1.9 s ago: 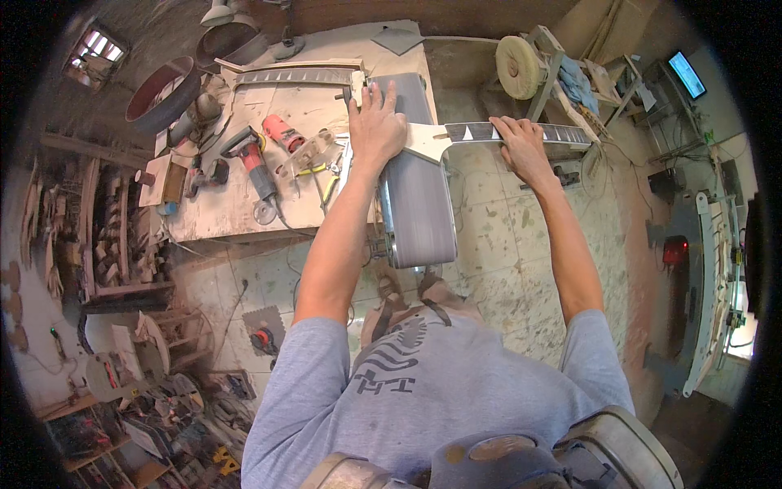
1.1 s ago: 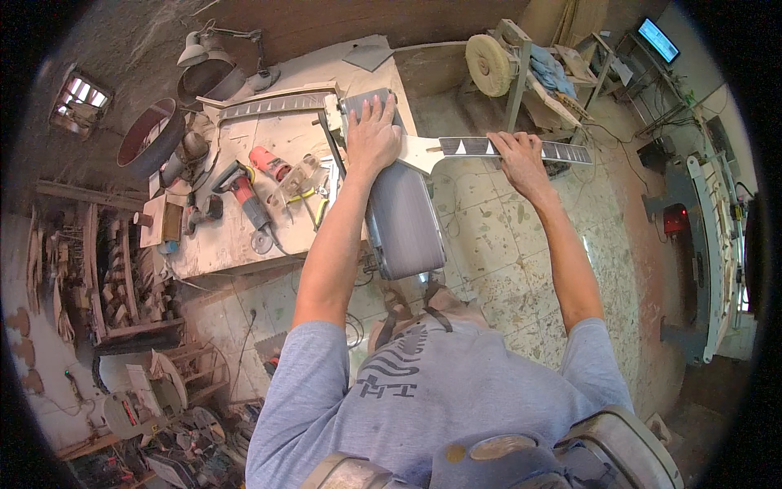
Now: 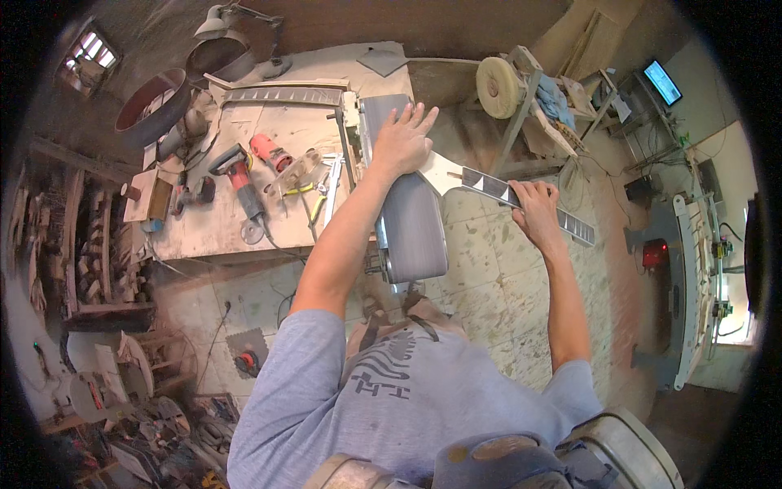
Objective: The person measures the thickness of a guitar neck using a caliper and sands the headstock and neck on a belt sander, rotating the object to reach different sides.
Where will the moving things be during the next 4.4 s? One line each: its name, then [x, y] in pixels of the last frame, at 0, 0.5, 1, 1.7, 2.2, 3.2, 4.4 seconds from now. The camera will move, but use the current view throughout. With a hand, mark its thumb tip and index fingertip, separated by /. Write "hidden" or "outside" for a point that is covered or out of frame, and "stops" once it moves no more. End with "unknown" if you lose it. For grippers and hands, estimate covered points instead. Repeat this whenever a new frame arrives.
wooden guitar neck with pointed headstock: [492, 187] [492, 193] [484, 185] [482, 178] [481, 175] [476, 167] [470, 148]
left hand: [424, 138]/[433, 107] [422, 140]/[430, 109] [407, 141]/[416, 107] [406, 139]/[411, 103] [405, 138]/[408, 102] [397, 134]/[399, 99] [391, 133]/[376, 104]
right hand: [518, 212]/[514, 183] [516, 217]/[510, 189] [512, 207]/[503, 179] [511, 199]/[502, 173] [510, 195]/[501, 168] [505, 185]/[496, 159] [500, 156]/[485, 139]

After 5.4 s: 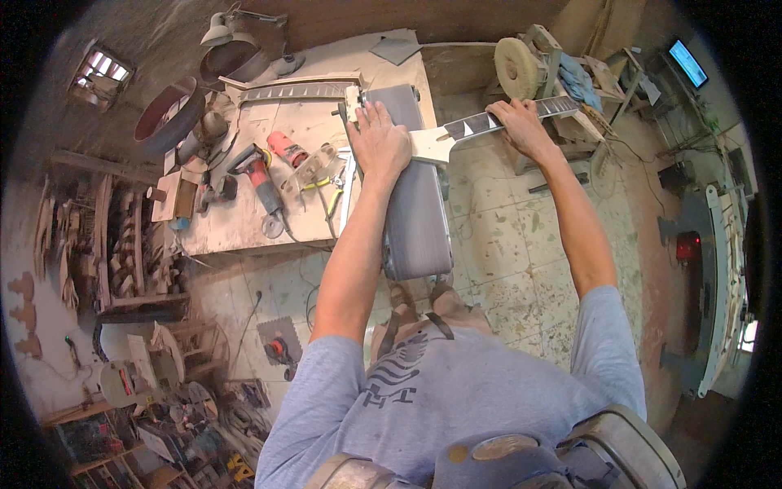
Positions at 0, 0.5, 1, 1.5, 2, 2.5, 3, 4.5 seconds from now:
wooden guitar neck with pointed headstock: [478, 123] [474, 123] [466, 116] [473, 132] [492, 169] [523, 196] [466, 315] [455, 358]
left hand: [395, 128]/[373, 102] [393, 129]/[369, 104] [386, 130]/[359, 109] [385, 128]/[367, 102] [409, 131]/[406, 99] [365, 83]/[375, 64] [356, 219]/[407, 191] [382, 240]/[423, 246]
right hand: [511, 122]/[490, 110] [505, 124]/[488, 108] [497, 112]/[477, 101] [505, 135]/[489, 121] [524, 189]/[516, 164] [536, 240]/[542, 218] [477, 333]/[495, 319] [428, 373]/[472, 365]

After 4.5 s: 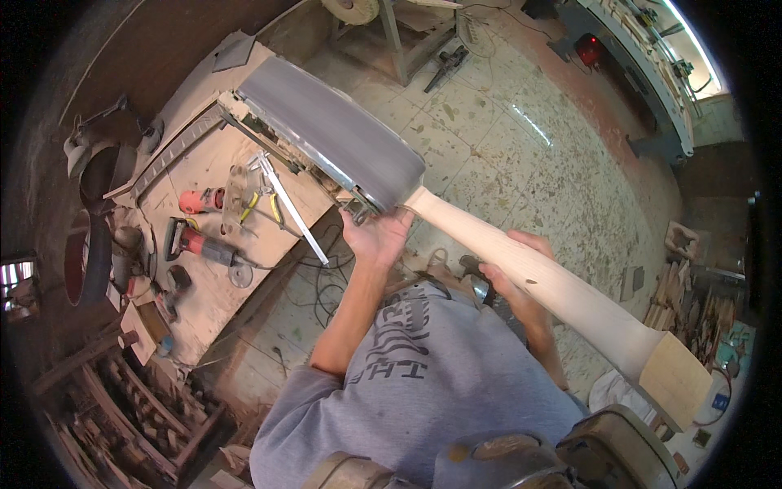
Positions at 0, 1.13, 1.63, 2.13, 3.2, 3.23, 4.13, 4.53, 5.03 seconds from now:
wooden guitar neck with pointed headstock: [489, 242] [485, 234] [500, 236] [492, 230] [485, 233] [485, 232] [481, 228] [492, 225] [484, 217]
left hand: [343, 200]/[382, 178] [336, 204]/[372, 179] [348, 201]/[382, 176] [350, 194]/[373, 171] [347, 191]/[370, 168] [347, 191]/[369, 168] [333, 199]/[368, 175] [343, 198]/[375, 172] [343, 194]/[369, 170]
right hand: [481, 271]/[509, 234] [469, 254]/[491, 218] [487, 258]/[510, 222] [475, 248]/[501, 212] [470, 249]/[495, 217] [470, 248]/[495, 216] [468, 248]/[489, 215] [481, 252]/[504, 218] [471, 240]/[494, 205]

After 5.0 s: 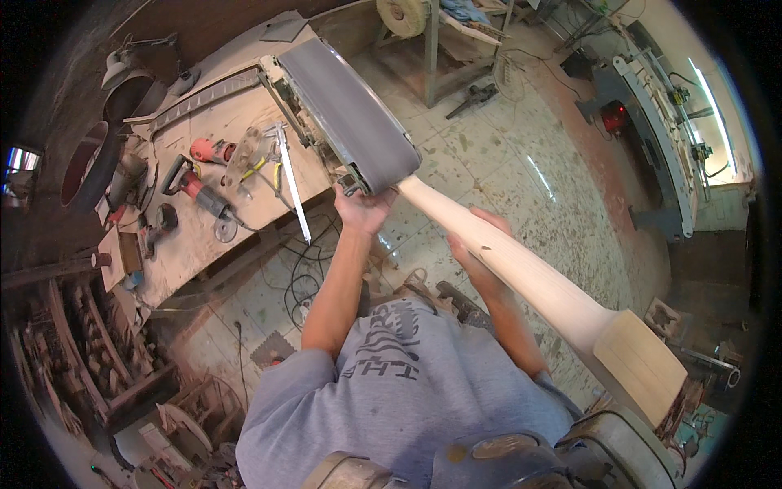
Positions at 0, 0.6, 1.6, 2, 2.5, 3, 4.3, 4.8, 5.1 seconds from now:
wooden guitar neck with pointed headstock: [466, 225] [444, 252] [476, 235] [467, 226] [461, 227] [465, 233] [465, 261] [477, 228] [476, 217]
left hand: [341, 176]/[371, 163] [325, 226]/[347, 212] [354, 182]/[379, 169] [353, 177]/[371, 164] [352, 179]/[368, 166] [346, 184]/[367, 176] [342, 233]/[374, 200] [440, 139]/[440, 134] [381, 131]/[431, 129]
right hand: [447, 238]/[475, 210] [475, 277]/[476, 249] [478, 252]/[495, 228] [448, 235]/[474, 210] [442, 236]/[471, 212] [451, 243]/[471, 219] [480, 304]/[449, 296] [469, 271]/[461, 271] [467, 267]/[466, 258]

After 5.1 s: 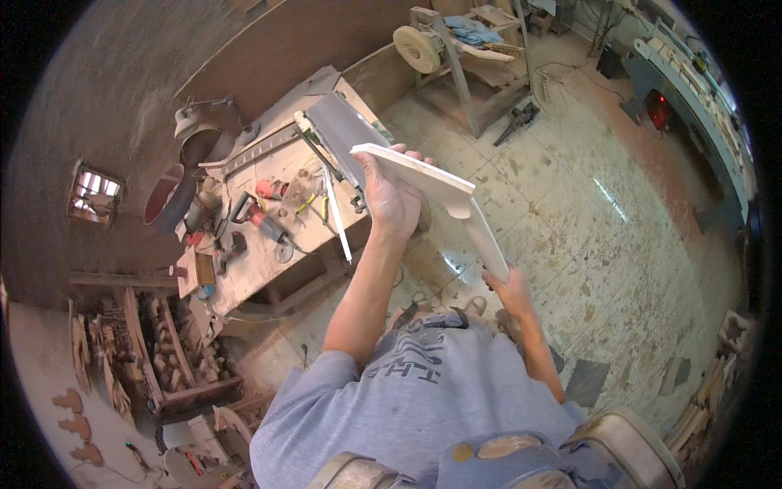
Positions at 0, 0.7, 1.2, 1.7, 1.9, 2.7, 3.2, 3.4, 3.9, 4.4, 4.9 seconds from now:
wooden guitar neck with pointed headstock: [470, 220] [432, 219] [418, 192] [424, 150] [427, 136] [414, 109] [415, 110] [415, 108] [409, 109] [410, 103] [411, 102]
left hand: [351, 155]/[398, 146] [330, 133]/[360, 136] [318, 120]/[354, 110] [308, 103]/[333, 98] [341, 99]/[342, 99] [353, 115]/[352, 97] [353, 114]/[354, 98] [351, 113]/[352, 98] [349, 116]/[344, 104] [358, 111]/[351, 101] [360, 111]/[353, 101]
right hand: [482, 275]/[488, 269] [446, 260]/[464, 233] [434, 217]/[441, 200] [449, 171]/[452, 157] [443, 154]/[441, 132] [424, 121]/[406, 98] [430, 118]/[415, 98] [431, 117]/[419, 98] [430, 115]/[415, 99] [432, 109]/[416, 93] [435, 108]/[418, 92]

